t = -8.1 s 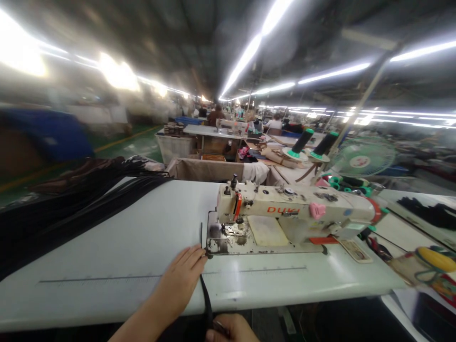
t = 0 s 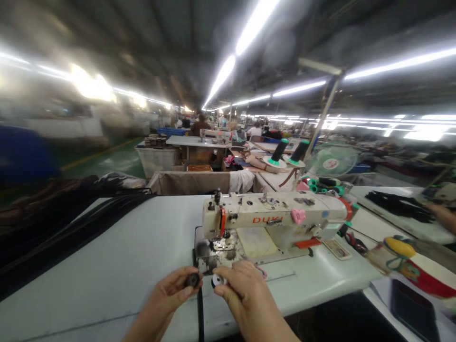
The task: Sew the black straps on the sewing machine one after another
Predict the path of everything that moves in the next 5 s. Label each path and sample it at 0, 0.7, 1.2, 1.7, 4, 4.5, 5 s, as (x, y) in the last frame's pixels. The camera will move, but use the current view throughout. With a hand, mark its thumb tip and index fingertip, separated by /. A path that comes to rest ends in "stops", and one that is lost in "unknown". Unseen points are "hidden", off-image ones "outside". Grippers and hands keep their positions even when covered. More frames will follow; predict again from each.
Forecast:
round metal bobbin case: (193, 279) (203, 295) (195, 288) (200, 307) (214, 341) (201, 272) (201, 273)
silver bobbin with black thread: (217, 280) (204, 298) (194, 288) (199, 307) (214, 341) (201, 271) (201, 272)
left hand: (192, 287)/(196, 271) (200, 304)/(208, 278) (193, 285)/(199, 274) (199, 306)/(200, 296) (212, 326)/(220, 327) (197, 268)/(206, 265) (197, 270)/(205, 265)
right hand: (214, 286)/(210, 275) (212, 282)/(204, 306) (218, 275)/(223, 296) (209, 284)/(216, 302) (307, 216)/(305, 223) (283, 203)/(281, 207) (274, 195)/(271, 197)

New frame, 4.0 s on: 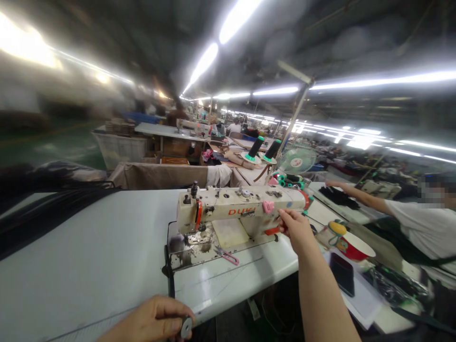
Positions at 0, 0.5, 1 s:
round metal bobbin case: (187, 329) (174, 266) (174, 266)
silver bobbin with black thread: (187, 329) (174, 265) (174, 266)
left hand: (185, 315)/(193, 314) (170, 262)/(180, 258) (170, 265)/(179, 258)
right hand: (276, 206)/(274, 213) (257, 195)/(255, 199) (249, 189)/(247, 190)

